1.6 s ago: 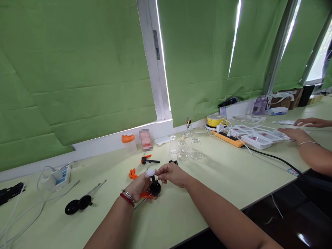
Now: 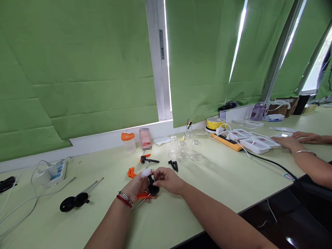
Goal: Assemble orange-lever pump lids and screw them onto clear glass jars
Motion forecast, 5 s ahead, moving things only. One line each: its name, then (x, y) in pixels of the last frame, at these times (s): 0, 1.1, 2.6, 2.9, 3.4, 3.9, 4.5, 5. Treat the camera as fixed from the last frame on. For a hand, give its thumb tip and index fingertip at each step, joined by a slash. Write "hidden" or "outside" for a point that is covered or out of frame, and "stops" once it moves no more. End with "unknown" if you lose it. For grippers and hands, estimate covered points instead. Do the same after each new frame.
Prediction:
black pump assembly with orange lever: (153, 189) (153, 189) (153, 190) (153, 189) (153, 189) (152, 189) (146, 166) (157, 149)
left hand: (153, 170)/(161, 177) (153, 170)/(161, 176) (153, 170)/(161, 176) (153, 170)/(161, 177) (153, 169)/(161, 178) (149, 168)/(159, 176) (155, 181)/(145, 157) (141, 163)/(131, 154)
right hand: (153, 186)/(156, 179) (153, 186)/(158, 180) (152, 187)/(156, 180) (152, 187)/(155, 180) (153, 187)/(155, 180) (152, 185)/(153, 178) (154, 166)/(149, 178) (164, 156)/(162, 155)

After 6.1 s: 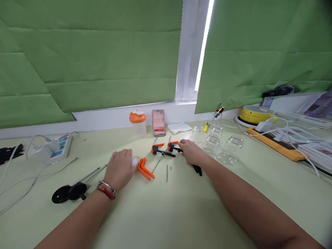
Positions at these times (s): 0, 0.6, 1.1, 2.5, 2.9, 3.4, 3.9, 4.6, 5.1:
black pump head with metal spout: (78, 191) (81, 196) (113, 206) (146, 178) (154, 177) (158, 192) (149, 188) (149, 177) (168, 194)
orange plastic lever: (146, 169) (146, 169) (145, 169) (175, 166) (172, 176) (168, 190) (160, 186) (157, 170) (177, 187)
short metal rod: (167, 173) (167, 173) (167, 173) (167, 173) (167, 173) (167, 173) (167, 173) (160, 205) (170, 178)
left hand: (135, 159)/(134, 156) (100, 177)/(102, 178) (133, 195)/(135, 198) (153, 188)/(154, 173) (162, 190)/(161, 169) (158, 190)/(166, 180) (148, 172)/(158, 176) (145, 165)/(155, 163) (162, 179)/(175, 178)
right hand: (183, 152)/(178, 150) (169, 183)/(165, 186) (152, 175)/(156, 179) (184, 177)/(181, 176) (183, 187)/(181, 187) (179, 200)/(177, 199) (178, 188)/(170, 189) (163, 234)/(160, 231) (175, 166)/(172, 167)

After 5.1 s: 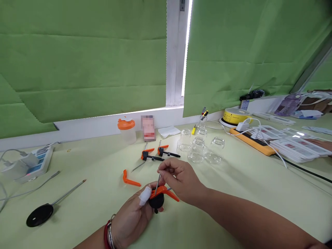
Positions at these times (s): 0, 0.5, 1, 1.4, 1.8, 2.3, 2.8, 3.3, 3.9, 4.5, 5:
black pump head with metal spout: (156, 201) (161, 207) (153, 200) (157, 215) (151, 196) (139, 180) (139, 181) (140, 182) (137, 186) stops
orange plastic lever: (166, 192) (169, 199) (163, 192) (159, 187) (155, 183) (139, 168) (139, 168) (143, 170) (142, 170) (141, 170) (134, 180)
short metal rod: (158, 184) (160, 188) (165, 202) (171, 219) (162, 206) (150, 185) (148, 186) (151, 188) (149, 188) stops
black L-shaped plastic tube: (182, 166) (182, 166) (182, 166) (182, 166) (182, 166) (180, 162) (169, 176) (160, 185) (158, 187) (156, 188) (151, 201)
left hand: (151, 185)/(164, 183) (156, 191)/(167, 198) (151, 186)/(158, 189) (163, 215)/(172, 201) (160, 198)/(162, 196) (145, 178)/(145, 175) (144, 179)/(145, 174) (146, 181)/(148, 178) (151, 188)/(146, 177) (150, 186)/(144, 177) (151, 200)/(138, 173)
right hand: (162, 171)/(160, 172) (160, 179)/(157, 183) (152, 204)/(145, 193) (158, 216)/(140, 207) (159, 191)/(155, 179) (181, 165)/(183, 167) (169, 177)/(170, 178) (163, 188)/(163, 187) (159, 191)/(159, 190) (159, 190)/(156, 190) (149, 207)/(143, 202)

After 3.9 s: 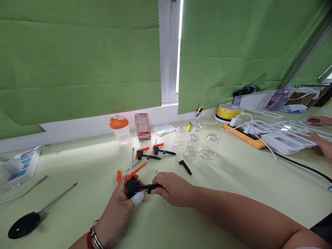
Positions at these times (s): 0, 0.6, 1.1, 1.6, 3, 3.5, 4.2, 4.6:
black pump head with metal spout: (131, 187) (131, 187) (130, 186) (136, 185) (144, 197) (144, 198) (142, 211) (141, 211)
orange plastic lever: (135, 171) (135, 171) (126, 182) hidden hidden hidden (123, 227) (123, 227)
short metal rod: (142, 192) (141, 191) (137, 195) (141, 194) (146, 199) (146, 199) hidden hidden
black L-shaped plastic tube: (153, 187) (151, 188) (145, 202) (150, 214) (148, 221) (150, 222) hidden hidden
small metal clip: (156, 172) (156, 172) (156, 172) (156, 172) (156, 172) (156, 172) (157, 177) (157, 179)
left hand: (146, 189)/(141, 178) (144, 187)/(139, 177) (145, 202)/(131, 175) (154, 222)/(136, 173) (155, 226)/(148, 182) (156, 227)/(149, 184) (144, 191)/(151, 191) (143, 192)/(152, 192)
right hand: (155, 191)/(154, 190) (154, 190)/(151, 190) (144, 208)/(137, 203) (147, 209)/(142, 209) (146, 213)/(140, 212) (145, 213)/(141, 216) (160, 174)/(160, 179) (161, 177)/(161, 180)

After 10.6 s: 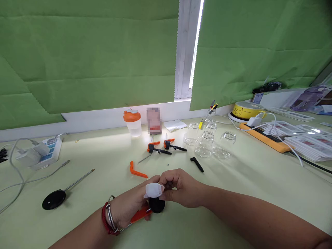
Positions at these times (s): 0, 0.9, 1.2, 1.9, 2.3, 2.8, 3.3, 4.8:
right hand: (159, 200)/(162, 194) (163, 185)/(162, 183) (166, 193)/(161, 193) (160, 203)/(162, 197) (159, 205)/(163, 197) (157, 208)/(162, 198) (156, 211)/(163, 198) (161, 204)/(165, 195)

